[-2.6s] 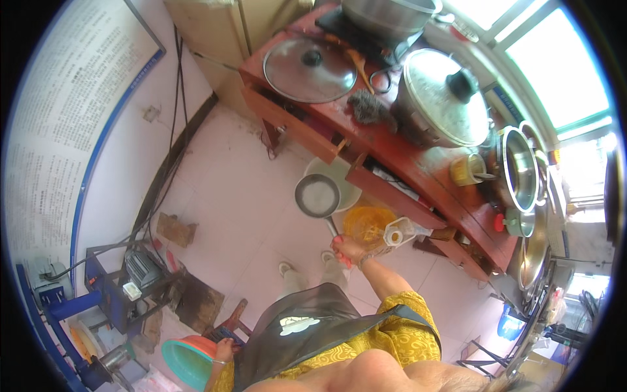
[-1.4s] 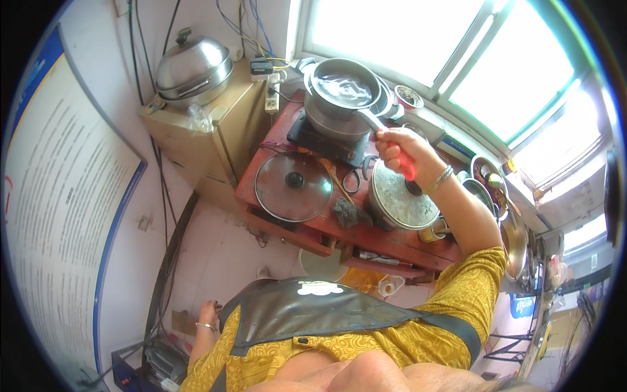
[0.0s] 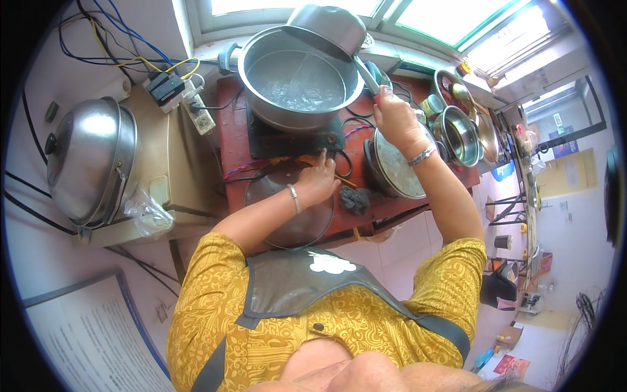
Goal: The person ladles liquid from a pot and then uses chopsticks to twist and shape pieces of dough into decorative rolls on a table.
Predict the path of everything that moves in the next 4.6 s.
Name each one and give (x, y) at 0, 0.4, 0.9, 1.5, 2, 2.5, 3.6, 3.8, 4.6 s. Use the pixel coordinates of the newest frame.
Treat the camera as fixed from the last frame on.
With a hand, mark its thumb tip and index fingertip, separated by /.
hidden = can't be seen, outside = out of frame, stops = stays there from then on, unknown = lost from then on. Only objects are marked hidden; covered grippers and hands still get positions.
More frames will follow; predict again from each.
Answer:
small steel saucepan with red handle: (328, 32) (326, 38) (320, 41) (330, 41) (331, 44) (328, 46) (326, 49) (336, 43) (391, 268)
left hand: (337, 184)/(328, 165) (348, 171)/(339, 153) (299, 170)/(284, 156) (340, 184)/(332, 166) (344, 176)/(335, 159) (320, 183)/(310, 166) (337, 177)/(328, 160) (346, 209)/(340, 203) (209, 205)/(202, 200)
right hand: (379, 107)/(385, 93) (375, 112)/(379, 98) (363, 114)/(369, 100) (368, 116)/(374, 110) (364, 118)/(370, 112) (360, 115)/(365, 109) (359, 118)/(365, 110) (359, 116)/(359, 112) (395, 323)/(390, 318)

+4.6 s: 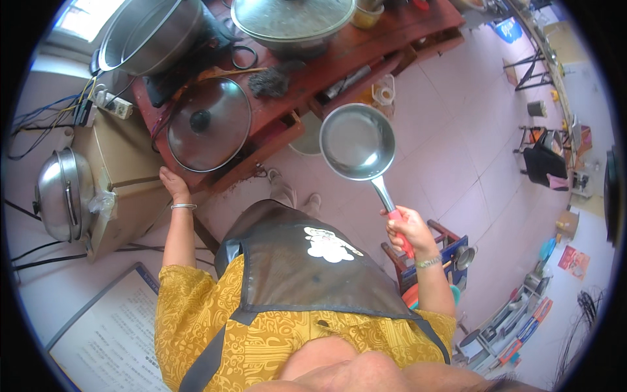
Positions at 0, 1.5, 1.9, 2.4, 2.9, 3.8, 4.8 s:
small steel saucepan with red handle: (358, 144) (313, 134) (312, 134) (341, 165) (254, 97) outside (293, 114)
left hand: (163, 168)/(162, 167) (143, 175)/(152, 172) (149, 168)/(155, 167) (165, 164)/(164, 163) (179, 168)/(183, 163) (190, 240)/(200, 239) (196, 222)/(206, 229)
right hand: (390, 223)/(384, 215) (307, 158)/(310, 160) (320, 173)/(321, 174) (356, 222)/(358, 221) (314, 222)/(315, 214) outside (362, 237)/(352, 226)

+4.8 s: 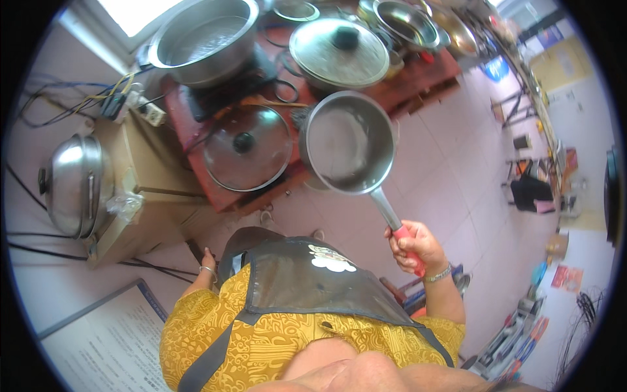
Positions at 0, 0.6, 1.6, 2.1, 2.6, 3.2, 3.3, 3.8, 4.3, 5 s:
small steel saucepan with red handle: (350, 145) (337, 170) (326, 169) (356, 191) (410, 184) outside outside outside (270, 4) (372, 192)
left hand: (206, 245)/(214, 254) (200, 260)/(204, 269) (187, 270)/(191, 285) (217, 206)/(214, 220) (227, 218)/(228, 228) (204, 250)/(218, 257) (203, 253)/(218, 259) (197, 239)/(210, 247) (204, 217)/(211, 226) (223, 232)/(224, 239)
right hand: (403, 240)/(390, 235) (339, 197)/(341, 196) (320, 196)/(320, 199) (345, 229)/(346, 232) (417, 260)/(418, 262) (310, 38)/(306, 47) (284, 31)/(286, 32) (256, 34)/(265, 26) (316, 89)/(309, 96) (370, 225)/(366, 233)

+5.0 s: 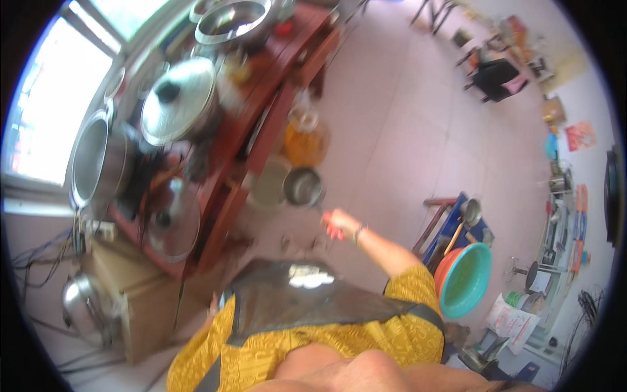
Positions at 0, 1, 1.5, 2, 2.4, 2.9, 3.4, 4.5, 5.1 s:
small steel saucepan with red handle: (303, 187) (280, 172) (280, 172) hidden hidden hidden hidden hidden hidden
pair of wooden chopsticks: hidden hidden hidden hidden hidden (488, 15) (488, 15) (486, 14) outside
left hand: (215, 288)/(222, 293) (231, 216)/(234, 224) (311, 136)/(308, 145) (346, 85)/(342, 92) (401, 39)/(398, 43) (396, 34)/(393, 37) (421, 15)/(419, 15) outside/(461, 1) outside
right hand: (323, 217)/(325, 227) (296, 218)/(296, 215) (392, 153)/(388, 154) (466, 132)/(464, 133) (464, 156)/(463, 159) (477, 63)/(476, 64) (482, 42)/(480, 43) (485, 27)/(486, 29) outside

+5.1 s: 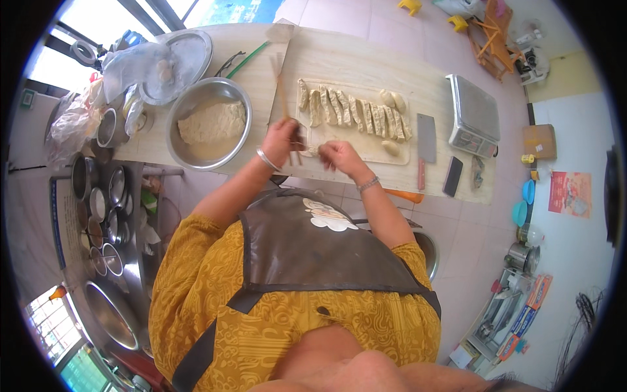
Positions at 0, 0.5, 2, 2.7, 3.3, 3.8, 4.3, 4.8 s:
pair of wooden chopsticks: (286, 110) (269, 144) (274, 141) (275, 158) (290, 164) (306, 157) stops
strip of dough: (310, 150) (323, 149) (317, 116) (310, 107) (317, 118) (315, 128) (314, 138) (311, 133)
left hand: (294, 119)/(299, 122) (269, 156)/(278, 161) (290, 140)/(291, 158) (292, 132)/(293, 154) (301, 138)/(296, 160) (300, 129)/(294, 163) (299, 135)/(287, 168) (294, 125)/(288, 164)
right hand: (321, 151)/(322, 154) (323, 144)/(320, 141) (309, 115)/(308, 123) (303, 115)/(297, 113) (309, 128)/(301, 120) (310, 134)/(294, 123) (313, 147)/(294, 133) (317, 143)/(293, 128)

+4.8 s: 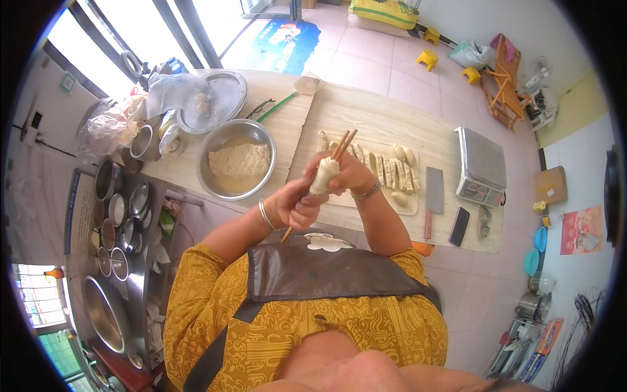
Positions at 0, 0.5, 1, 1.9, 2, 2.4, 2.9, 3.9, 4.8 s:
pair of wooden chopsticks: (319, 185) (316, 185) (308, 165) (313, 179) (310, 169) (320, 174) (317, 175) (317, 186) (313, 188)
strip of dough: (324, 175) (323, 174) (313, 151) (320, 166) (317, 161) (327, 155) (327, 158) (326, 167) (323, 171)
left hand: (311, 167)/(303, 200) (313, 165)/(305, 196) (321, 164)/(318, 171) (314, 177)/(309, 190) (312, 172)/(308, 182) (327, 171)/(324, 179) (323, 167)/(318, 186) (320, 173)/(317, 194) (325, 192)/(325, 194)
right hand: (328, 183)/(310, 169) (323, 179)/(307, 163) (325, 161)/(325, 167) (323, 142)/(314, 152) (323, 139)/(314, 146) (343, 135)/(337, 143) (341, 137)/(334, 145) (340, 149)/(333, 160) (343, 155)/(338, 163)

